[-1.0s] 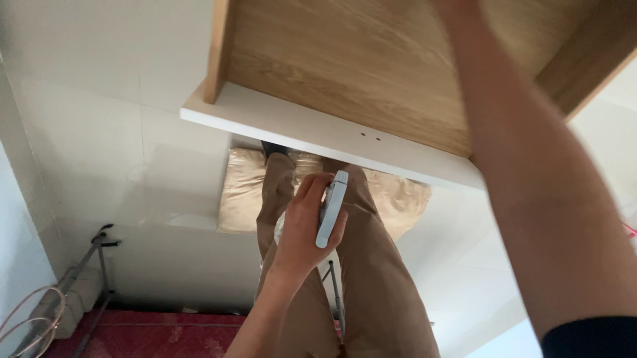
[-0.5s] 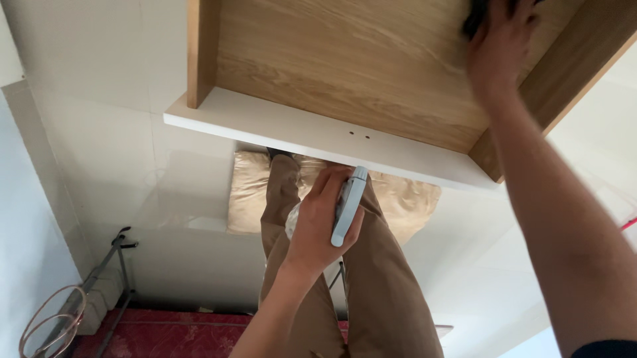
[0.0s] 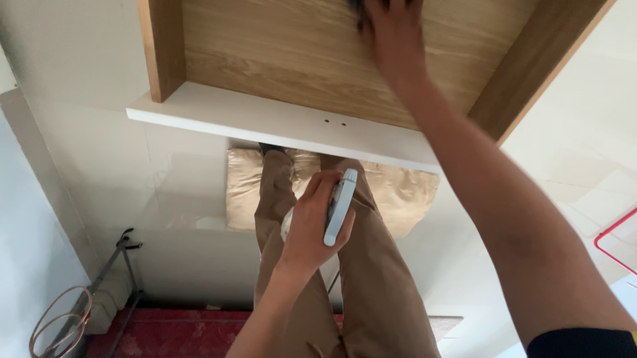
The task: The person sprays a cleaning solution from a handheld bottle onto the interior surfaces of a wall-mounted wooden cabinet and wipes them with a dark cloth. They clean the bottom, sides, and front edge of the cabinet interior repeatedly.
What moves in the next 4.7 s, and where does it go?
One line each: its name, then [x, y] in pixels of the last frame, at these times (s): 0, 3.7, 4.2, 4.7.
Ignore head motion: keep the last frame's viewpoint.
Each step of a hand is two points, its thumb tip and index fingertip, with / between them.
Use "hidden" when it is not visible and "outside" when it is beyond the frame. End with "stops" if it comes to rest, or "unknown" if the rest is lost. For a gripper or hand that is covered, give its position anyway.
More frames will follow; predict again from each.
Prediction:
clear spray bottle with grey trigger head: [324, 213] [302, 176] [326, 174] [345, 174]
left hand: [348, 207]/[344, 176] [321, 165]/[318, 144] [338, 167]/[341, 143] [359, 165]/[358, 142]

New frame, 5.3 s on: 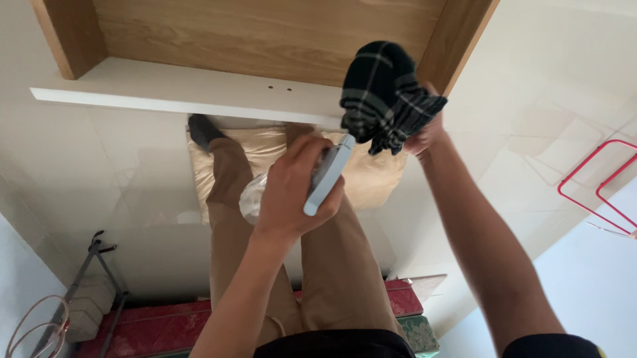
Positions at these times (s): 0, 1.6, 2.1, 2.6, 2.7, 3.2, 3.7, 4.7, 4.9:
clear spray bottle with grey trigger head: [297, 187] [280, 181] [283, 185] [292, 183] [295, 185] [301, 187] [311, 189] [251, 190] [243, 190]
dark plaid cloth: [388, 97] outside outside [475, 43] outside [473, 58] [462, 49] [240, 93] [330, 104]
left hand: [333, 177]/[331, 148] [309, 161]/[298, 135] [313, 165]/[306, 142] [323, 164]/[316, 141] [327, 165]/[319, 140] [332, 167]/[323, 143] [339, 169]/[331, 145] [263, 178]/[254, 155] [256, 174]/[250, 154]
right hand: [417, 83]/[393, 88] outside outside [440, 91]/[442, 73] [458, 53]/[458, 39] [445, 100]/[440, 85] [434, 85]/[432, 71] [238, 97]/[236, 78] [325, 110]/[332, 100]

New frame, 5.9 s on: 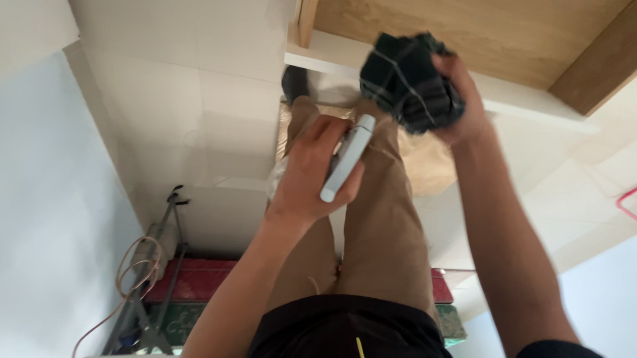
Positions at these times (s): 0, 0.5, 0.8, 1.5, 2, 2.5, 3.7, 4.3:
clear spray bottle with grey trigger head: [320, 169] [276, 172] [255, 168] [247, 150] [248, 144] [252, 148] [333, 153] [438, 154]
dark plaid cloth: [410, 82] [364, 84] [339, 35] outside outside outside [546, 29] [517, 33]
left hand: [354, 161]/[352, 125] [323, 147]/[313, 126] [297, 148]/[291, 122] [281, 113]/[271, 89] [283, 110]/[270, 87] [290, 121]/[280, 92] [381, 146]/[381, 113] [485, 150]/[486, 116]
right hand: [440, 52]/[404, 49] [405, 57]/[358, 58] [343, 10]/[336, 18] outside outside [338, 14]/outside [542, 23]/[545, 30] [513, 32]/[514, 32]

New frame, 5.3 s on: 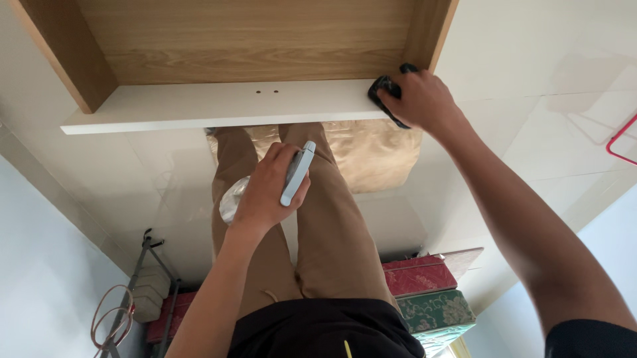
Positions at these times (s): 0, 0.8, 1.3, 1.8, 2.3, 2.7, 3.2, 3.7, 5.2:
clear spray bottle with grey trigger head: [267, 189] [277, 186] [274, 192] [268, 191] [255, 196] [253, 195] [250, 188] [244, 191] [318, 193]
dark plaid cloth: [392, 94] [393, 87] [295, 81] [415, 60] [327, 65] [399, 49] [339, 53] [287, 32] [374, 73]
left hand: [306, 175]/[300, 154] [314, 172]/[307, 152] [310, 174]/[303, 157] [304, 174]/[297, 159] [288, 180]/[282, 159] [284, 177]/[276, 156] [270, 172]/[263, 152] [265, 174]/[254, 150] [341, 181]/[333, 157]
right hand: [374, 94]/[389, 94] [382, 83]/[396, 89] [294, 85]/[304, 82] [399, 58]/[414, 57] [320, 68]/[329, 64] [384, 45]/[406, 45] [329, 52]/[343, 50] [282, 33]/[298, 29] [360, 76]/[372, 69]

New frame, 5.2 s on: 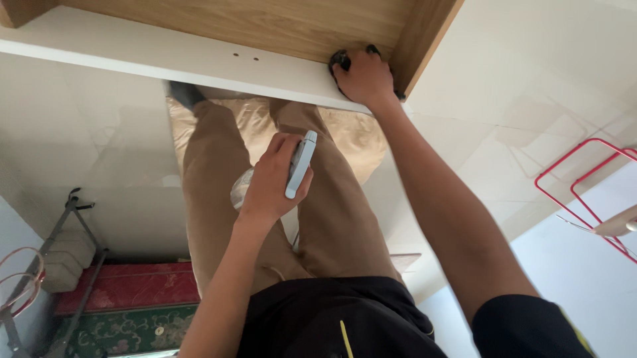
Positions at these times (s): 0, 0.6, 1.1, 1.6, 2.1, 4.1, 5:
clear spray bottle with grey trigger head: [279, 177] [270, 191] [285, 218] [395, 245] [599, 317] [472, 57] [453, 65]
dark plaid cloth: [352, 68] [360, 71] [372, 59] [432, 101] [592, 93] outside outside
left hand: [305, 168]/[301, 142] [293, 179]/[286, 156] [299, 198]/[289, 182] [449, 217]/[432, 192] outside [483, 44]/[492, 1] [464, 51]/[470, 8]
right hand: [338, 67]/[351, 63] [351, 69]/[364, 60] [362, 48]/[377, 57] [477, 61]/[425, 77] outside/[597, 53] outside outside

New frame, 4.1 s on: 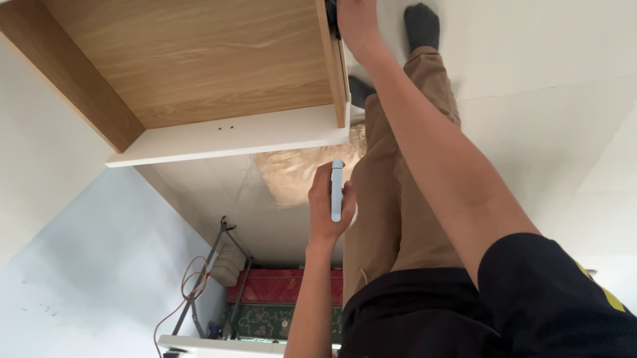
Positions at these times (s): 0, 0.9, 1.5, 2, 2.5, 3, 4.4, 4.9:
clear spray bottle with grey trigger head: [336, 197] [330, 202] [339, 201] [340, 200] [337, 202] [339, 219] [292, 229] [254, 254]
dark plaid cloth: [333, 16] [330, 25] [333, 7] [346, 87] [345, 70] [344, 52] [333, 143] [285, 170]
left hand: [347, 184]/[341, 165] [340, 188]/[333, 170] [348, 189]/[342, 172] [350, 186]/[344, 169] [349, 190]/[342, 173] [349, 198]/[344, 186] [308, 217]/[298, 203] [266, 231]/[257, 221]
right hand: outside outside/[337, 0] outside [344, 78]/[345, 80] unknown

